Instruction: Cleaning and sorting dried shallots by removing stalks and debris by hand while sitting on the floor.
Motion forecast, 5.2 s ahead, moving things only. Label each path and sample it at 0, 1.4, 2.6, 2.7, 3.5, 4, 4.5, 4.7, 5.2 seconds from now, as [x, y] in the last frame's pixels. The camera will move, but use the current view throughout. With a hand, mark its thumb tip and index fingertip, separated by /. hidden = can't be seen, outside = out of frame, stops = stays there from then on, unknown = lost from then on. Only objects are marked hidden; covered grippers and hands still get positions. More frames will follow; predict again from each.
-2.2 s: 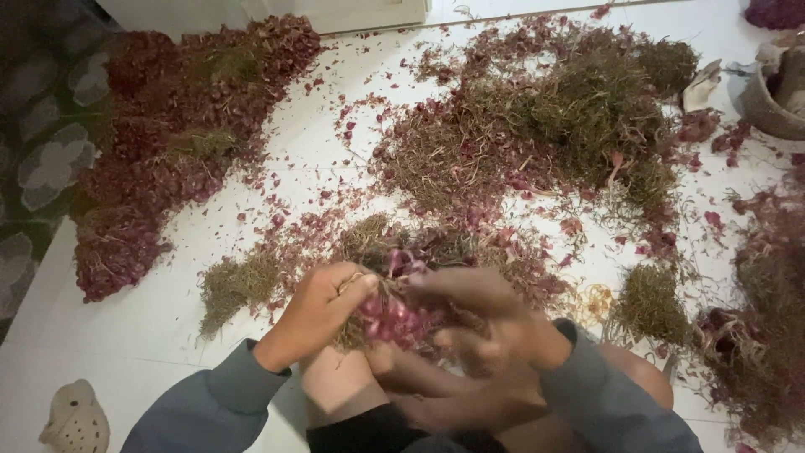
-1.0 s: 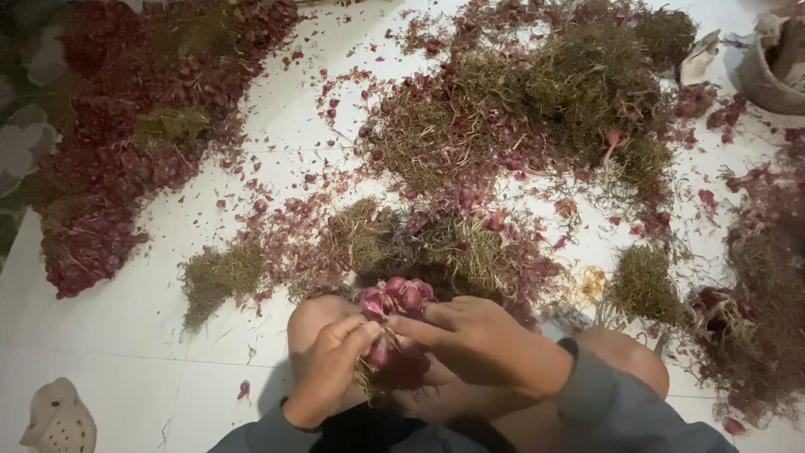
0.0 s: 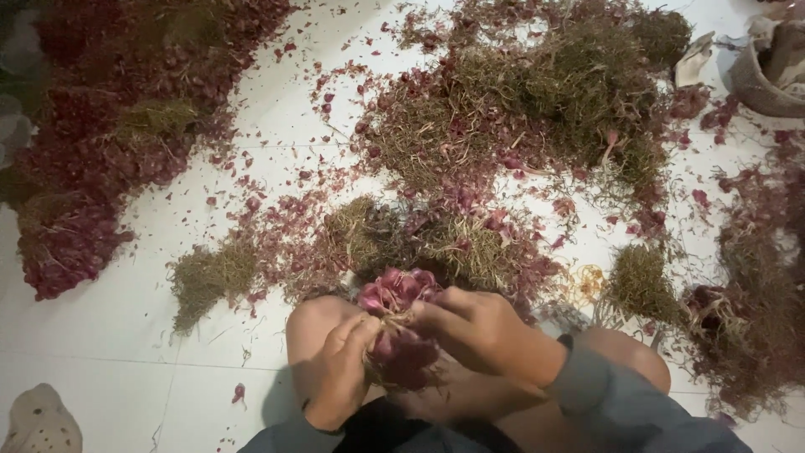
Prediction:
large bunch of red shallots with dried stalks: [399, 315] [399, 296] [451, 299] [462, 299] [684, 301] outside outside stops
left hand: [370, 324]/[385, 324] [394, 310]/[401, 320] [433, 368]/[440, 330] [429, 373]/[432, 339] [465, 380]/[469, 365] [614, 392]/[617, 399] [601, 381]/[590, 373] [514, 426]/[506, 408] [438, 439]/[428, 420]
right hand: [422, 321]/[414, 305] [406, 333]/[404, 300] [456, 307]/[433, 305] [470, 301]/[452, 298] [735, 318]/[728, 330] outside outside outside outside

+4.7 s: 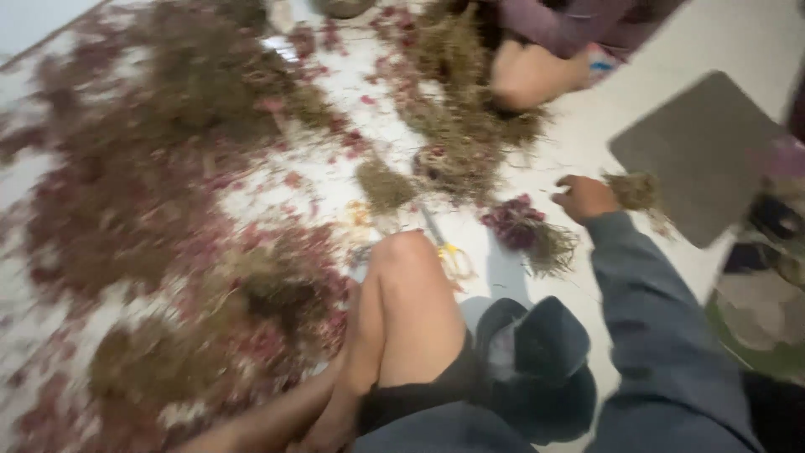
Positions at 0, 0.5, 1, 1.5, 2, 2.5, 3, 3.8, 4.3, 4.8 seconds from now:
left hand: [352, 365]/[347, 357] [334, 428]/[320, 423] [290, 396]/[288, 395] [210, 297]/[207, 287] [192, 300]/[194, 289] [210, 319]/[209, 318] [233, 331]/[229, 329] [253, 331]/[245, 329] [240, 372]/[236, 365] [224, 354]/[225, 342]
right hand: [555, 197]/[563, 186] [480, 197]/[479, 176] [272, 294]/[252, 277] [268, 271]/[270, 259] [249, 249]/[247, 243] [215, 286]/[229, 271] [217, 279]/[222, 273] [223, 289]/[232, 295] [216, 195]/[208, 203] [234, 356]/[226, 356]

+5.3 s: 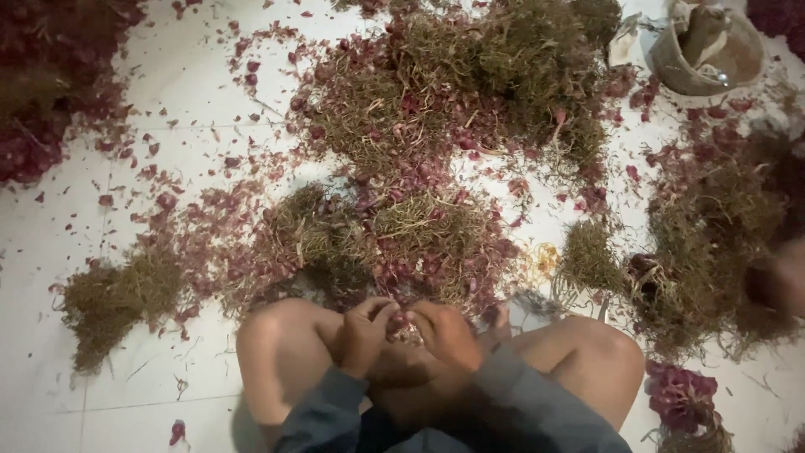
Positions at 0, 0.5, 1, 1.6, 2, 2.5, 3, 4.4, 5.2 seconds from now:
small bunch of red shallots: [396, 321] [407, 306] [362, 309] [361, 303] [397, 293] [303, 307] [324, 282] [284, 289] [331, 280]
left hand: [393, 307]/[396, 303] [414, 321]/[414, 302] [362, 296]/[364, 293] [371, 286]/[376, 290] [416, 298]/[407, 279] [309, 289]/[306, 288] [338, 270]/[339, 268] [277, 273]/[292, 269] [349, 272]/[354, 262]
right hand: [411, 315]/[407, 317] [419, 306]/[415, 308] [423, 302]/[423, 309] [435, 266]/[434, 259] [405, 298]/[407, 296] [463, 272]/[459, 271] [403, 253]/[395, 237] [460, 266]/[456, 257] [409, 281]/[412, 268]

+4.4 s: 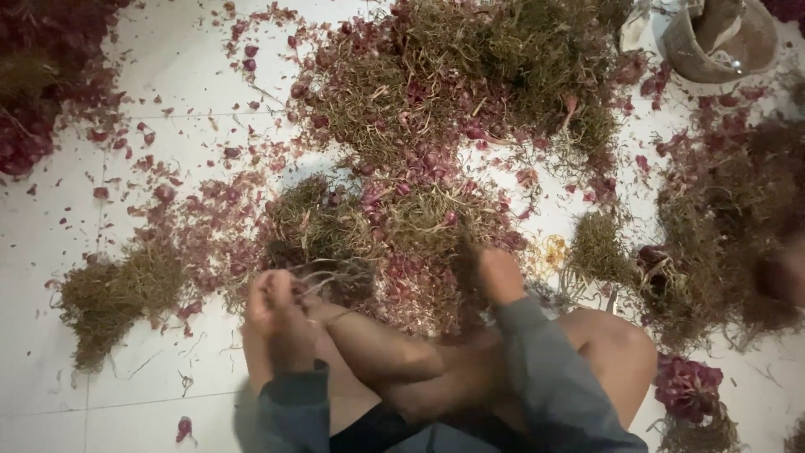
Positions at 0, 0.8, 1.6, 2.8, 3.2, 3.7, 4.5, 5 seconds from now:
small bunch of red shallots: [287, 292] [335, 279] [395, 288] [390, 285] [370, 279] [377, 289] [328, 273] [336, 275]
left hand: [279, 276]/[294, 270] [353, 271]/[358, 261] [404, 281]/[408, 280] [393, 274]/[397, 279] [384, 271]/[389, 268] [398, 282]/[395, 286] [351, 262]/[349, 256] [362, 268]/[360, 264]
right hand: [466, 261]/[461, 252] [413, 277]/[416, 263] [406, 293]/[407, 291] [400, 292]/[398, 286] [414, 269]/[410, 282] [393, 304]/[386, 304] [427, 281]/[419, 264] [429, 266]/[428, 253]

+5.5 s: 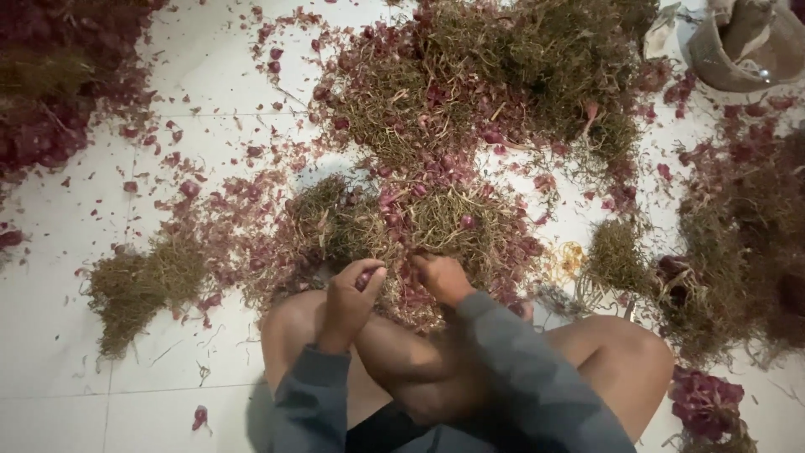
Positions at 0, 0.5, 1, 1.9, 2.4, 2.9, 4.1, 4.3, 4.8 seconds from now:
small bunch of red shallots: [365, 278] [399, 288] [353, 294] [380, 285] [409, 291] [405, 287] [395, 287] [396, 289] [405, 279]
left hand: [385, 275]/[386, 270] [424, 290]/[421, 280] [374, 277]/[373, 273] [384, 266]/[396, 277] [411, 273]/[420, 270] [400, 269]/[417, 270] [419, 286]/[416, 278] [425, 288]/[422, 279] [400, 257]/[406, 261]
right hand: [417, 270]/[415, 263] [419, 274]/[414, 274] [484, 254]/[485, 244] [465, 258]/[446, 264] [400, 316]/[413, 290] [414, 303]/[407, 288] [411, 329]/[416, 251] [405, 320]/[402, 274] [421, 286]/[417, 301]

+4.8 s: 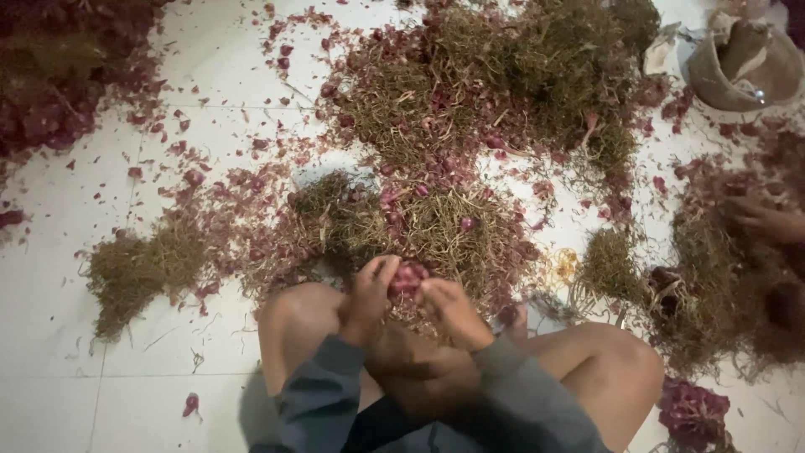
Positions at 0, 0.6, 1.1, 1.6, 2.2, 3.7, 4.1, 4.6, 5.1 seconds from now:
small bunch of red shallots: [407, 277] [419, 269] [424, 256] [439, 265] [415, 276] [423, 281] [419, 280] [421, 277] [438, 303]
left hand: [404, 254]/[409, 259] [395, 280]/[399, 263] [420, 280]/[415, 275] [407, 275]/[397, 274] [418, 278]/[409, 278] [435, 280]/[448, 292] [428, 275]/[433, 286] [444, 287]/[446, 302] [447, 309]/[436, 323]
right hand: [423, 285]/[418, 299] [418, 278]/[415, 292] [410, 276]/[411, 277] [435, 274]/[434, 288] [415, 284]/[419, 305] [440, 313]/[435, 305] [434, 314]/[430, 304] [459, 303]/[464, 276] [461, 287]/[459, 291]

